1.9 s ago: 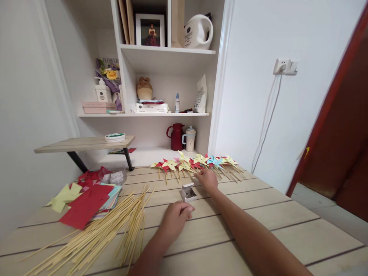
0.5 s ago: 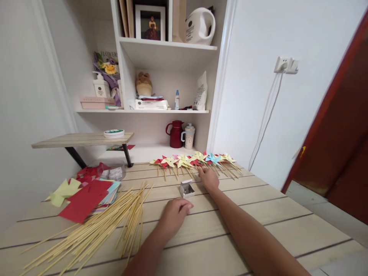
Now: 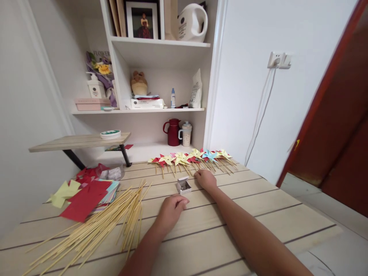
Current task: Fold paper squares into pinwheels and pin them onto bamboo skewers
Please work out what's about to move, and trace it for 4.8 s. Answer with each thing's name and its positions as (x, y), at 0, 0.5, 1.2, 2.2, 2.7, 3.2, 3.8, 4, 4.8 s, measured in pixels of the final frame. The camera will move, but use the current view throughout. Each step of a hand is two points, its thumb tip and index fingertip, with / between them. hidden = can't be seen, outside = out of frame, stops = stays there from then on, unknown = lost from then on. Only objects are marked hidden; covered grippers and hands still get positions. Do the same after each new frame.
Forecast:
red paper square: (86, 200) (86, 200) (86, 200) (91, 174) (177, 177) (185, 175) (169, 181) (171, 182) (178, 181)
left hand: (186, 201)/(189, 207) (186, 200)/(190, 207) (163, 197)/(170, 195) (90, 181)/(95, 181) (173, 176)/(174, 177) (157, 178)/(170, 190) (163, 179)/(168, 175) (166, 181)/(171, 176) (161, 178)/(174, 180)
right hand: (196, 174)/(195, 178) (196, 175)/(194, 177) (200, 165)/(197, 164) (189, 168)/(186, 168) (184, 177)/(180, 167) (188, 173)/(188, 172) (190, 170)/(182, 163) (185, 174)/(181, 166) (186, 174)/(186, 169)

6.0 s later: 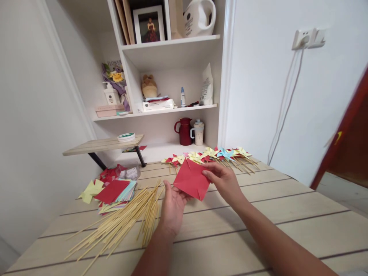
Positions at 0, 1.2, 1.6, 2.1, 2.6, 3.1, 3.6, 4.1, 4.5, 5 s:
red paper square: (192, 179) (190, 180) (189, 182) (187, 181) (183, 181) (181, 180) (181, 179) (182, 177) (185, 182) (183, 182)
left hand: (168, 179)/(188, 178) (186, 183)/(191, 180) (185, 183)/(188, 179) (183, 182)/(185, 180) (179, 181)/(181, 181) (177, 181)/(179, 182) (178, 181)/(181, 180) (179, 181)/(182, 179) (177, 180)/(183, 178) (179, 183)/(180, 183)
right hand: (202, 171)/(201, 168) (200, 173)/(199, 170) (199, 175)/(197, 171) (201, 172)/(198, 170) (202, 171)/(199, 169) (205, 171)/(201, 166) (190, 189)/(185, 181) (190, 191)/(186, 193) (189, 196)/(185, 201) (188, 192)/(188, 196)

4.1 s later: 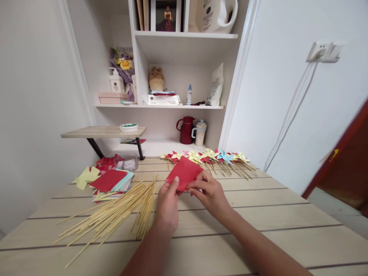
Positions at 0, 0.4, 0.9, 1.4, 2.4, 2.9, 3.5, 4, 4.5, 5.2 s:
red paper square: (184, 173) (186, 179) (184, 178) (185, 175) (187, 178) (200, 177) (206, 175) (205, 177) (200, 179) (195, 182)
left hand: (181, 176)/(183, 175) (179, 175)/(184, 174) (180, 179)/(180, 179) (184, 178)/(184, 177) (189, 184)/(184, 181) (196, 184)/(176, 165) (197, 186)/(195, 173) (200, 190)/(198, 176) (196, 188)/(197, 190) (192, 187)/(192, 190)
right hand: (190, 188)/(186, 190) (188, 193)/(184, 198) (188, 189)/(188, 193) (191, 184)/(196, 191) (200, 173)/(200, 167) (203, 171)/(199, 173) (209, 165)/(203, 170) (207, 165)/(203, 171) (203, 170)/(200, 179) (198, 177)/(196, 186)

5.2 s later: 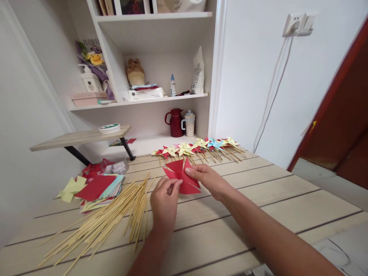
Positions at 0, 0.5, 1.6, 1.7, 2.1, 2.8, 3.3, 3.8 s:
left hand: (180, 181)/(181, 185) (175, 177)/(167, 169) (174, 177)/(174, 180) (173, 176)/(173, 180) (174, 178)/(174, 182) (158, 172)/(153, 169) (179, 175)/(182, 169) (178, 176)/(177, 171)
right hand: (184, 171)/(184, 180) (182, 174)/(182, 175) (182, 173)/(182, 178) (182, 172)/(183, 180) (181, 173)/(182, 181) (182, 171)/(182, 172) stops

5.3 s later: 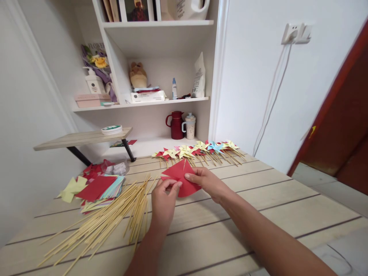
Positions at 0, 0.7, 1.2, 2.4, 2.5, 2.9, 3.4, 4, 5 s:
red paper square: (181, 177) (181, 178) (180, 178) (178, 178) (177, 178) (172, 181) (170, 181) (172, 179) (175, 180)
left hand: (179, 182)/(180, 186) (180, 183)/(180, 188) (179, 182)/(178, 188) (179, 179)/(179, 177) (179, 180)/(178, 177) (172, 179)/(171, 177) (170, 180)/(169, 177) (174, 180)/(175, 180) (177, 182)/(177, 183)
right hand: (184, 175)/(181, 179) (181, 178)/(181, 182) (181, 180)/(180, 181) (179, 178)/(177, 177) (178, 179)/(177, 178) (185, 169)/(184, 167) (181, 188)/(177, 181) (176, 186)/(180, 193) (178, 187)/(184, 191)

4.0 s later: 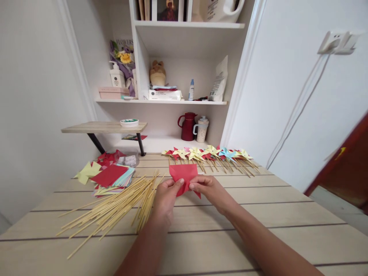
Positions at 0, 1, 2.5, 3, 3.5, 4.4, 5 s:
red paper square: (184, 178) (186, 179) (199, 175) (192, 179) (192, 179) (186, 180) (186, 181)
left hand: (186, 179)/(186, 179) (189, 181)/(188, 183) (182, 171)/(169, 161) (191, 177)/(190, 178) (192, 179)/(191, 178) (186, 179)/(185, 179) (186, 179)/(186, 180)
right hand: (188, 185)/(191, 192) (190, 186)/(195, 192) (198, 175)/(197, 175) (193, 181)/(192, 180) (193, 181)/(192, 180) (200, 176)/(200, 162) (198, 191)/(193, 185)

